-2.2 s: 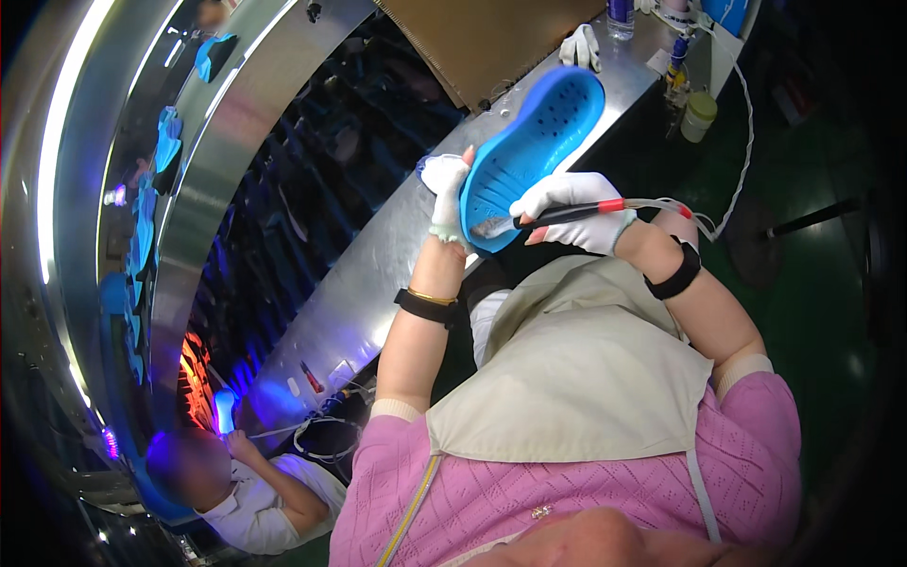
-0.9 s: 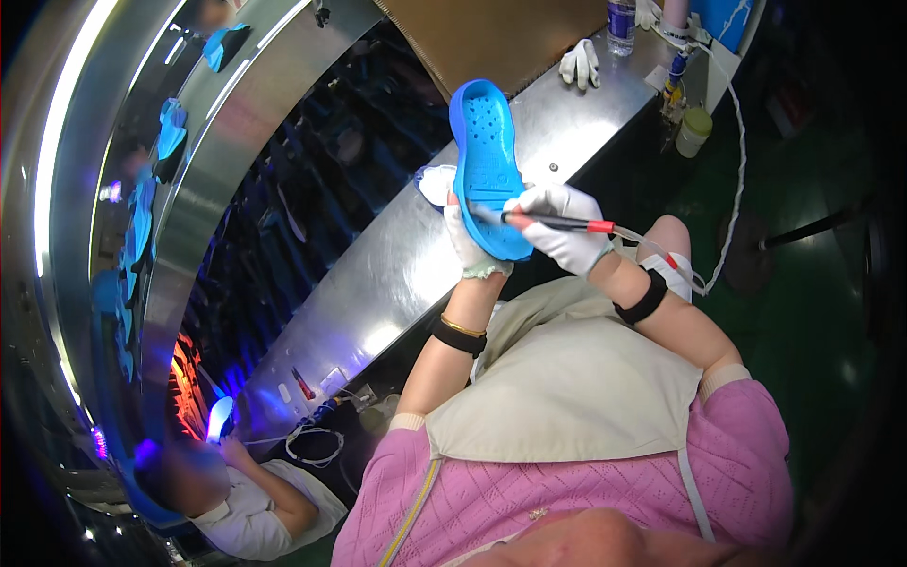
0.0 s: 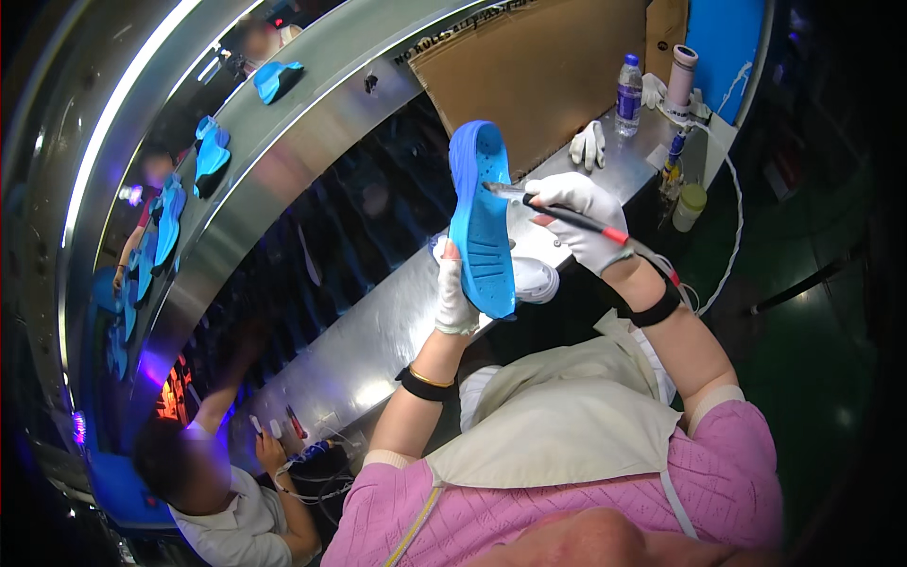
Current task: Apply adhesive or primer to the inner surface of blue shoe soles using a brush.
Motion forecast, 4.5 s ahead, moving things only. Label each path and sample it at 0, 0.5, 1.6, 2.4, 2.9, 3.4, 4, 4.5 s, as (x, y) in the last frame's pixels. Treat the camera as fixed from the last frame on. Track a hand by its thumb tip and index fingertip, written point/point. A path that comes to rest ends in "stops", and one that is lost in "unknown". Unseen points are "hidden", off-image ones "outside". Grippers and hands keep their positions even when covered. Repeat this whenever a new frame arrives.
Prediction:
black brush with red tape and feed tube: (560, 214) (639, 227) (608, 234) (555, 236) (554, 277) (547, 316) (556, 304) (545, 314)
blue shoe sole: (483, 217) outside stops
blue shoe sole: (276, 81) (276, 81) (344, 217) (522, 307) (517, 310) (502, 331) (490, 287) (453, 281)
left hand: (447, 243)/(490, 226) outside (205, 172)/(240, 178) (451, 275)/(520, 255) (452, 276)/(501, 254) (449, 287)/(503, 278) (448, 298)/(516, 273) (418, 298)/(475, 252)
right hand: (544, 221)/(543, 210) (616, 229)/(627, 216) (584, 239)/(588, 223) (527, 245)/(534, 228) (520, 278)/(521, 266) (528, 326)/(526, 313) (534, 309)/(538, 302) (524, 318)/(525, 310)

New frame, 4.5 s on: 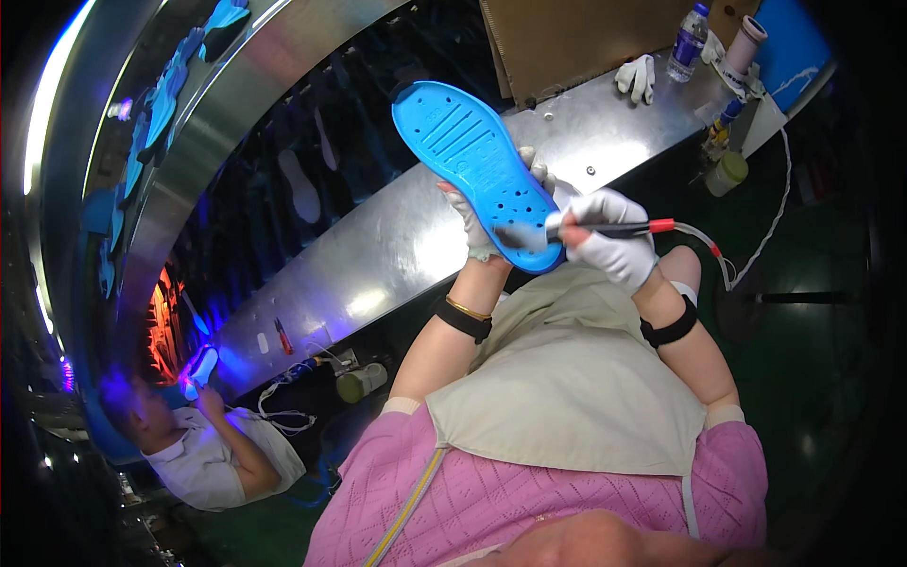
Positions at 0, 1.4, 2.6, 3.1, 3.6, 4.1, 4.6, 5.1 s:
black brush with red tape and feed tube: (588, 231) (583, 252) (593, 193) (579, 217) (571, 257) (588, 210) (578, 256) (583, 237)
blue shoe sole: (479, 173) (538, 184) (552, 239) (521, 214) (503, 208) (505, 178) (505, 150) (513, 149)
left hand: (436, 186)/(512, 144) (527, 144)/(553, 166) (507, 202)/(572, 200) (463, 191)/(529, 169) (452, 191)/(515, 167) (447, 187)/(517, 157) (446, 180)/(514, 149) (447, 168)/(524, 144)
right hand: (564, 230)/(566, 221) (563, 266)/(569, 260) (572, 179)/(577, 171) (550, 228)/(550, 218) (546, 259)/(548, 247) (564, 211)/(565, 206) (550, 252)/(554, 243) (550, 240)/(552, 232)

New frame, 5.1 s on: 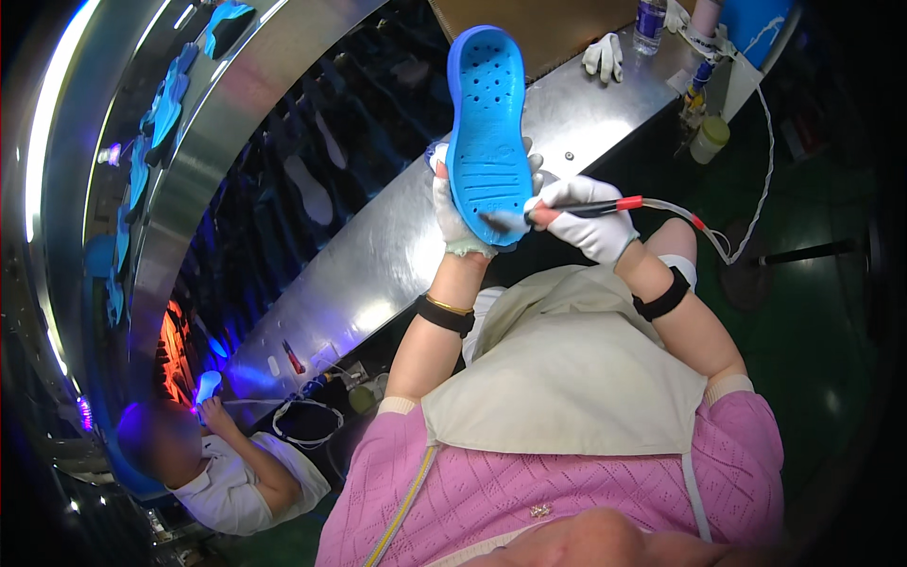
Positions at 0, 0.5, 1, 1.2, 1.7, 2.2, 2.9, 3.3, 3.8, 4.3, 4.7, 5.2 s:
black brush with red tape and feed tube: (570, 211) (569, 206) (565, 194) (586, 174) (566, 173) (563, 157) (578, 197) (568, 124) (592, 168) (671, 154) (587, 175) (604, 163)
blue shoe sole: (489, 136) (520, 137) (537, 173) (525, 172) (497, 148) (499, 156) (484, 147) (492, 155) (476, 130) outside outside hidden
blue shoe sole: (227, 26) (227, 26) (227, 26) (227, 26) (227, 26) (227, 26) (227, 26) (227, 26) (227, 26) (227, 26) (209, 15) (341, 270)
left hand: (430, 163)/(501, 131) (457, 137)/(510, 134) (499, 140)/(519, 159) (485, 145)/(513, 165) (443, 163)/(503, 145) (437, 175)/(506, 152) (430, 160)/(492, 147) (430, 165)/(503, 148) (469, 181)/(500, 142) outside (228, 27)/(224, 25) (224, 166)/(258, 186)
right hand: (538, 218)/(538, 210) (541, 228)/(540, 207) (557, 225)/(546, 206) (574, 209)/(566, 192) (536, 179)/(538, 180) (535, 151)/(542, 155) (559, 198)/(550, 185) (542, 128)/(544, 126) (648, 168)/(612, 144) (688, 145)/(675, 134) (567, 184)/(570, 164) (584, 165)/(585, 148)

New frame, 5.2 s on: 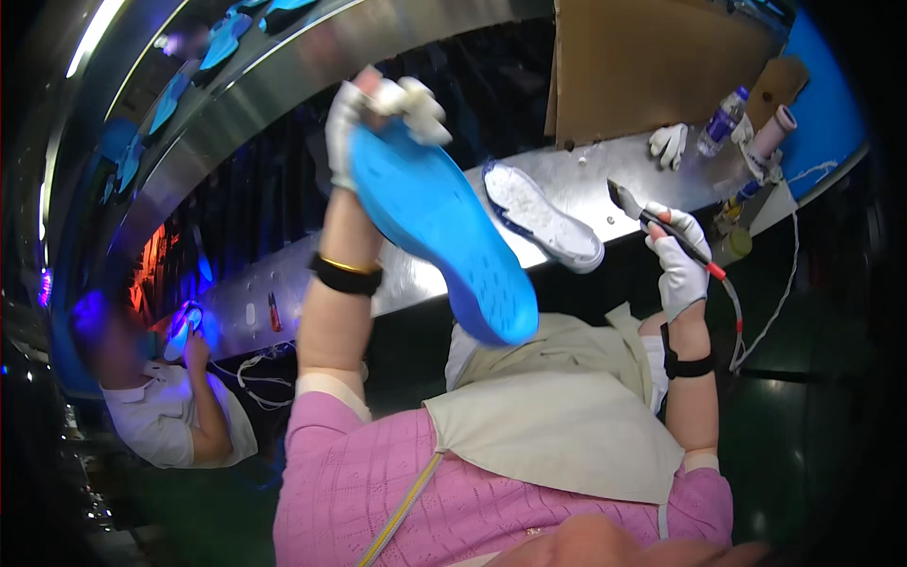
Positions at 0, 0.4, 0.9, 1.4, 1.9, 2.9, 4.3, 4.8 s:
black brush with red tape and feed tube: (669, 231) (633, 233) (617, 229) (583, 296) (605, 294) (613, 291) (625, 242) (603, 256)
blue shoe sole: (442, 230) (540, 284) (561, 266) (540, 273) (540, 252) (560, 205) (539, 244) (553, 261)
left hand: (356, 79)/(386, 115) (489, 206)/(567, 215) (504, 199)/(556, 196) (497, 197)/(561, 204) (504, 245)/(567, 242) (506, 197)/(585, 203) (507, 218)/(553, 221) (508, 228)/(561, 224)
right hand: (654, 227)/(659, 214) (615, 231)/(620, 210) (587, 226)/(596, 196) (564, 289)/(568, 275) (582, 290)/(588, 284) (584, 315)/(587, 297) (606, 241)/(611, 227) (579, 255)/(580, 245)

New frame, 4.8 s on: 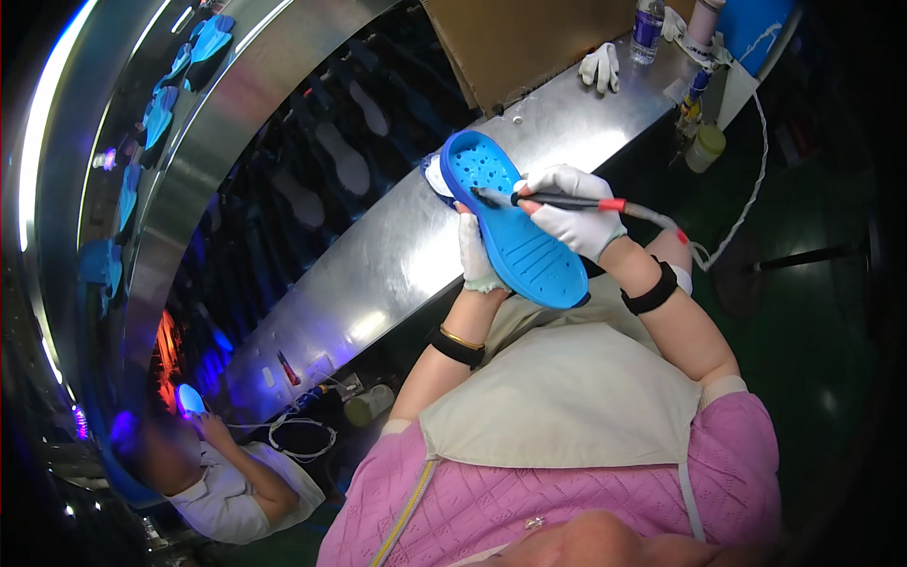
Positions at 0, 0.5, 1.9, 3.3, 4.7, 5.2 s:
black brush with red tape and feed tube: (556, 200) (558, 239) (563, 236) (540, 241) (622, 168) (596, 192)
blue shoe sole: (510, 223) (476, 210) (486, 151) (473, 164) outside outside
blue shoe sole: (210, 44) (210, 44) (210, 44) (210, 44) (210, 44) (204, 26)
left hand: (453, 206)/(509, 183) (422, 200)/(479, 167) (422, 170)/(499, 147) (422, 178)/(492, 158) outside (212, 51)/(209, 48)
right hand: (531, 207)/(528, 197) (533, 250)/(529, 240) (531, 250)/(533, 238) (508, 239)/(509, 237) (588, 166)/(600, 154) (564, 196)/(570, 177)

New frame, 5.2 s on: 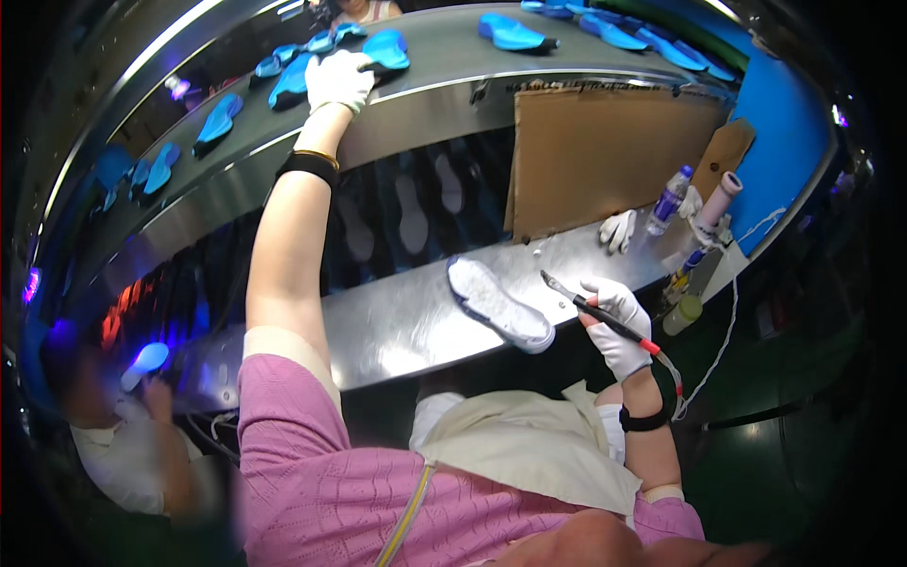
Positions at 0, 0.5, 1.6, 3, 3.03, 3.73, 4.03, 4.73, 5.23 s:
black brush with red tape and feed tube: (605, 316) (619, 314) (547, 352) (549, 369) (548, 370) (545, 362) (562, 345) (578, 313) (544, 361)
blue shoe sole: (384, 52) (405, 265) (496, 349) (490, 286) (493, 288) (499, 314) (497, 306) (513, 346) (508, 339)
left hand: (377, 77)/(374, 71) (313, 171)/(355, 180) (457, 284)/(515, 289) (439, 289)/(520, 279) (445, 289)/(524, 283) (513, 276)/(520, 297) (503, 268)/(517, 292) (491, 317)/(539, 322) (473, 311)/(522, 309)
right hand: (582, 314)/(592, 302) (603, 311)/(608, 297) (524, 355)/(525, 342) (524, 382)/(530, 366) (525, 385)/(529, 370) (526, 371)/(533, 367) (541, 354)/(542, 352) (553, 311)/(561, 301) (528, 355)/(530, 346)

